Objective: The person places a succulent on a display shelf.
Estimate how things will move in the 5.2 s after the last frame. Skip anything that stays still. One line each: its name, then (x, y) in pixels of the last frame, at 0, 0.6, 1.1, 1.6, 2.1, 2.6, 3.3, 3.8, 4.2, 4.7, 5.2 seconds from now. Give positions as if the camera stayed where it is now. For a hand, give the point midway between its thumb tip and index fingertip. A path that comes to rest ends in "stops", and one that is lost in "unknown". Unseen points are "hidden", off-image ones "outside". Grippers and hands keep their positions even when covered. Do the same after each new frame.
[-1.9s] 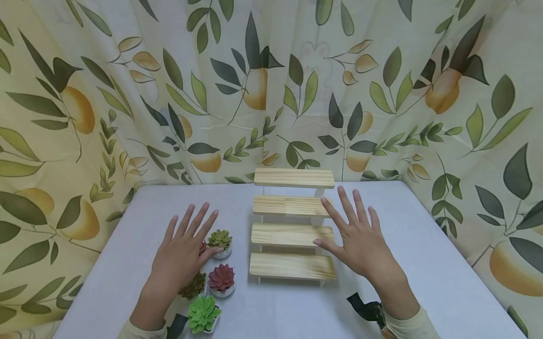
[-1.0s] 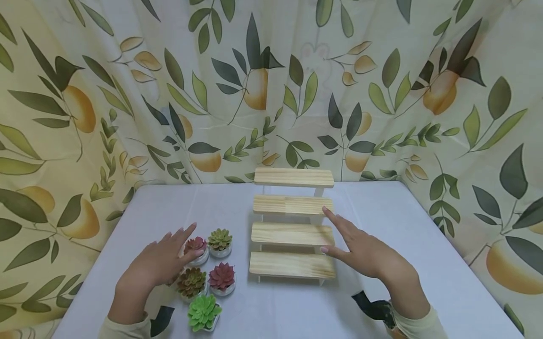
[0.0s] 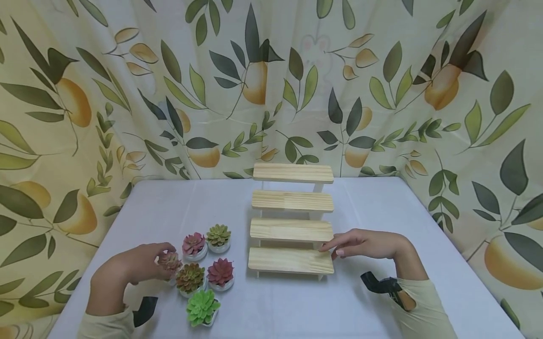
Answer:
dusty pink succulent in square white pot: (170, 265) (170, 265) (170, 265) (170, 265) (175, 269) (172, 273) (165, 273) (172, 259) (177, 250) (182, 241) (210, 225)
left hand: (186, 263) (185, 272) (184, 272) (187, 273) (184, 272) (180, 276) (174, 280) (184, 264) (194, 248) (201, 240) (220, 227)
right hand: (339, 252) (333, 262) (330, 266) stops

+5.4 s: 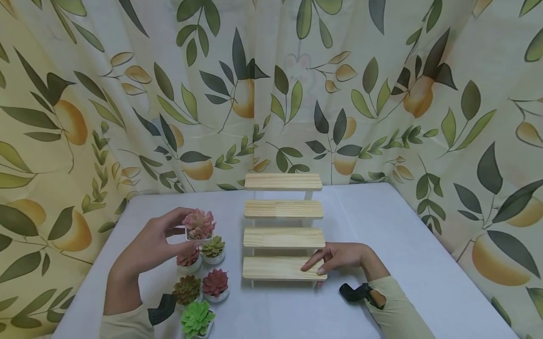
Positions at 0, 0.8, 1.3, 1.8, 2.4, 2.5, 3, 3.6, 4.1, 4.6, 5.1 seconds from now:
dusty pink succulent in square white pot: (199, 227) (202, 206) (216, 195) (225, 185) (238, 180) (241, 179) (246, 172) (252, 170) (257, 168) stops
left hand: (210, 228) (214, 207) (226, 196) (236, 186) (250, 181) (252, 180) (257, 171) (262, 165) stops

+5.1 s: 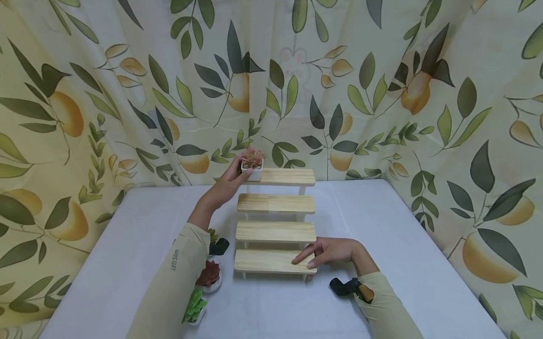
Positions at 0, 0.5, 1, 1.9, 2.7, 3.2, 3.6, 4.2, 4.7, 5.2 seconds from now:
left hand: (259, 159) (260, 162) (260, 168) (239, 179) (227, 200) (213, 211) (202, 219) (194, 230) (192, 234) (192, 239)

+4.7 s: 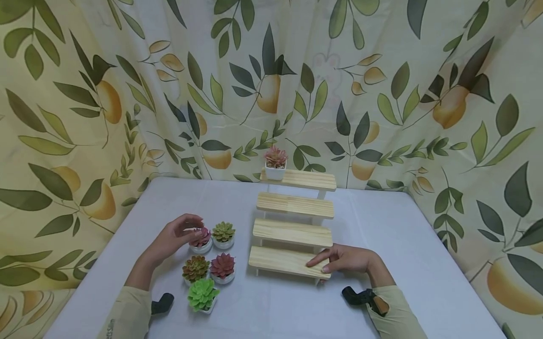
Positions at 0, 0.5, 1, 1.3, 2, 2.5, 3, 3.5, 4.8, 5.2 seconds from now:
pink succulent in round white pot: (200, 241) (200, 241) (200, 241) (200, 241) (200, 240) (200, 241) (198, 235) (197, 233) (210, 231) (220, 230)
left hand: (212, 227) (212, 232) (214, 237) (214, 238) (213, 241) (214, 242) (211, 235) (212, 234) (226, 233) (235, 233)

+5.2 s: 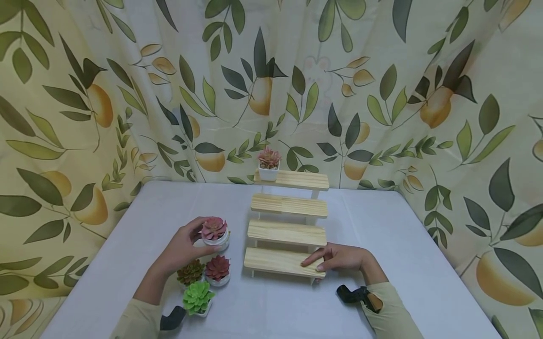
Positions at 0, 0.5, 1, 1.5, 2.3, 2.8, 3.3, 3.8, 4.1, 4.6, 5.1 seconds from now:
pink succulent in round white pot: (215, 232) (223, 229) (234, 225) (244, 224) (263, 221) (272, 215) (281, 210) (285, 206) (290, 203) (296, 199) (300, 191)
left hand: (229, 234) (239, 232) (249, 228) (260, 226) (278, 224) (287, 218) (295, 213) (299, 208) (304, 205) (309, 201) (313, 194)

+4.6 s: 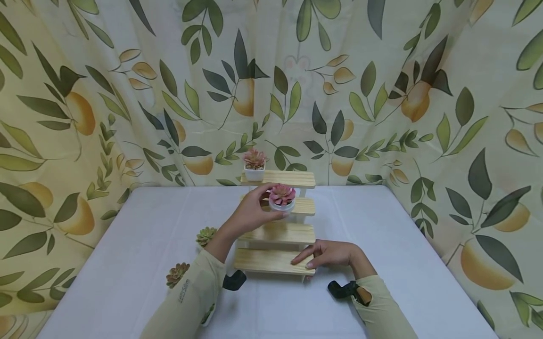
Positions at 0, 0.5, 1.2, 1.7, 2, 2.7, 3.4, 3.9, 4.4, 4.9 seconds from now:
pink succulent in round white pot: (282, 198) (286, 190) (290, 183) (293, 175) (295, 172) (300, 169) stops
left hand: (295, 199) (298, 192) (303, 185) (306, 177) (309, 173) stops

